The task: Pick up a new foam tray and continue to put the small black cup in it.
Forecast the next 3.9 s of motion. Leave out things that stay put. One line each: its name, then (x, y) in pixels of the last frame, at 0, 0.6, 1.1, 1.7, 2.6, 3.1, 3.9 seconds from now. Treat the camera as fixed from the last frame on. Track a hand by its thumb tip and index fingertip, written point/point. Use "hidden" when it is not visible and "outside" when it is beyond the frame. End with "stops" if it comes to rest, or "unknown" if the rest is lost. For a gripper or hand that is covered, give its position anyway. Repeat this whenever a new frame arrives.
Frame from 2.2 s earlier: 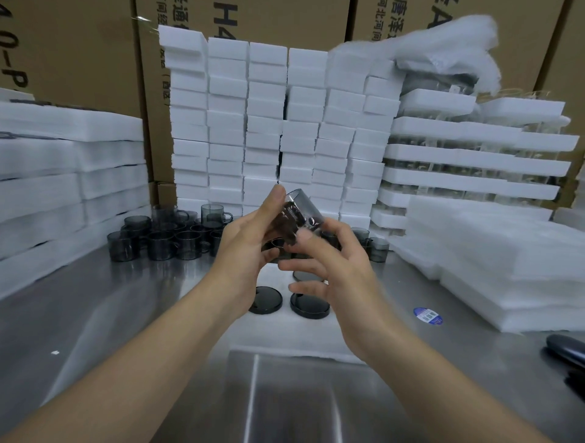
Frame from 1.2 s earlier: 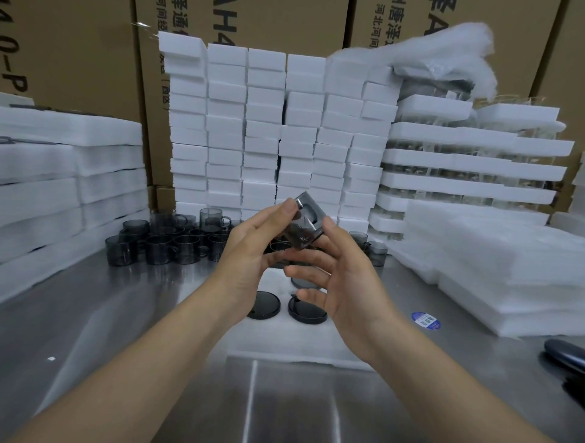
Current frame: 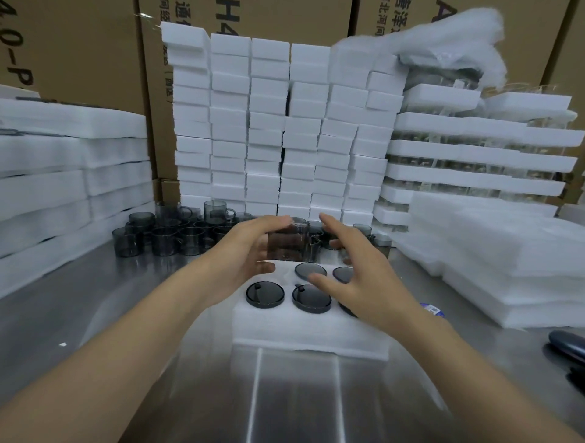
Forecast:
smoky black glass cup: (287, 242) (298, 239) (275, 257) (278, 259) (277, 252) (274, 263) hidden
left hand: (292, 222)/(301, 230) (304, 240)/(300, 225) (277, 267)/(277, 241) (271, 267)/(281, 243) (264, 244)/(279, 247) (263, 246)/(276, 240) (287, 257)/(291, 236)
right hand: (312, 273)/(321, 217) (313, 255)/(314, 229) (309, 281)/(288, 253) (302, 286)/(283, 277) (290, 290)/(282, 273) (289, 289)/(281, 272) (296, 280)/(286, 274)

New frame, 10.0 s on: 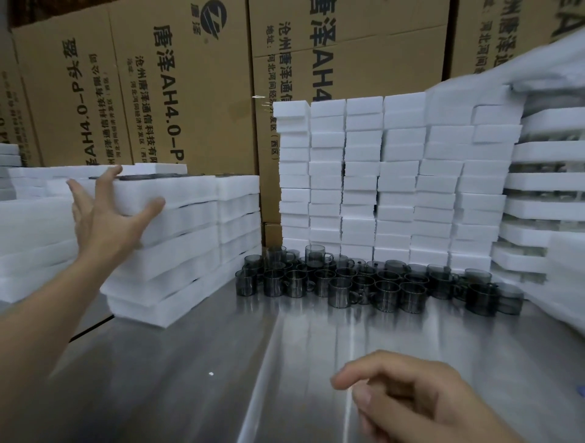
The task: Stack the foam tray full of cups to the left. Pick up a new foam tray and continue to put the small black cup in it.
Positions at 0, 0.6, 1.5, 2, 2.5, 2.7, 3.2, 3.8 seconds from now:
white foam tray: hidden outside outside outside outside outside (563, 219) (385, 328)

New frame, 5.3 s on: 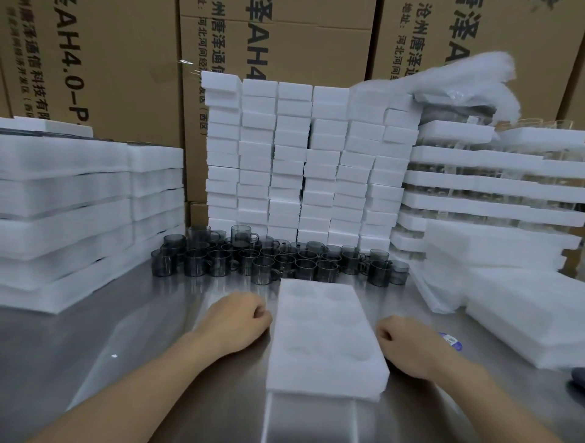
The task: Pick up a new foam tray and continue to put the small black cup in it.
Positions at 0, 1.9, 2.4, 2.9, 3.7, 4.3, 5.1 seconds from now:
smoky black glass cup: (241, 237) (238, 239) (259, 233) (333, 254) (337, 262) (334, 260) (331, 268)
left hand: (266, 307)/(249, 318) (237, 245)/(241, 231) (250, 248)/(266, 231) (315, 261)/(332, 256) (326, 274)/(317, 238) (328, 278)/(315, 233) (337, 283)/(321, 244)

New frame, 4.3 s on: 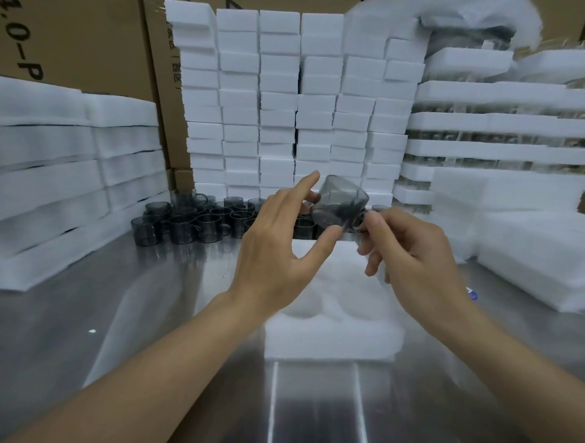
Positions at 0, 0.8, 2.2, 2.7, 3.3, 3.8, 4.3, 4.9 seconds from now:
white foam tray: (333, 298) (333, 298) (333, 298) (333, 298) (333, 298) (333, 298) (329, 296) (398, 360)
smoky black glass cup: (339, 204) (335, 215) (348, 227) (348, 232) (341, 226) (345, 234) (365, 233) (362, 246)
left hand: (332, 228)/(313, 177) (343, 232)/(321, 190) (329, 248)/(334, 200) (335, 254)/(330, 210) (348, 250)/(328, 205) (350, 256)/(335, 211) (298, 245)/(299, 227) (331, 269)/(335, 256)
right hand: (371, 214)/(360, 238) (359, 223)/(361, 259) (349, 246)/(355, 209) (352, 256)/(358, 215) (351, 251)/(357, 209) (356, 230)/(357, 234) (361, 236)/(378, 239) (354, 238)/(385, 255)

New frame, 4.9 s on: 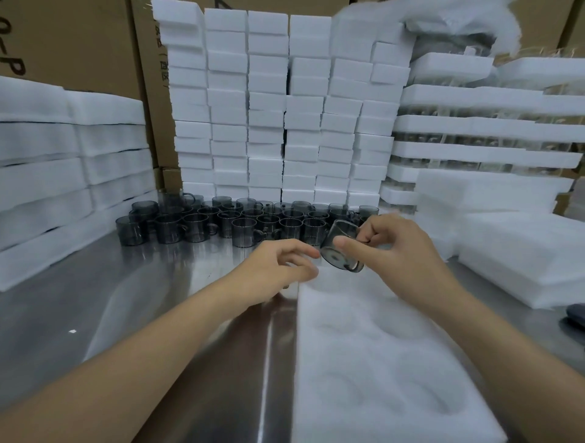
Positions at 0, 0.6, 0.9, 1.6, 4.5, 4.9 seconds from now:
white foam tray: (379, 356) (363, 367) (355, 366) (348, 364) (337, 316) (337, 316)
smoky black glass cup: (344, 246) (336, 270) (326, 274) (327, 290) (297, 261) (297, 261)
left hand: (315, 268)/(319, 255) (316, 269)/(324, 266) stops
right hand: (336, 237)/(366, 254) (337, 272)/(356, 275) (312, 290)/(341, 285) (314, 306)/(341, 303) (365, 240)/(374, 229) (365, 240)/(377, 242)

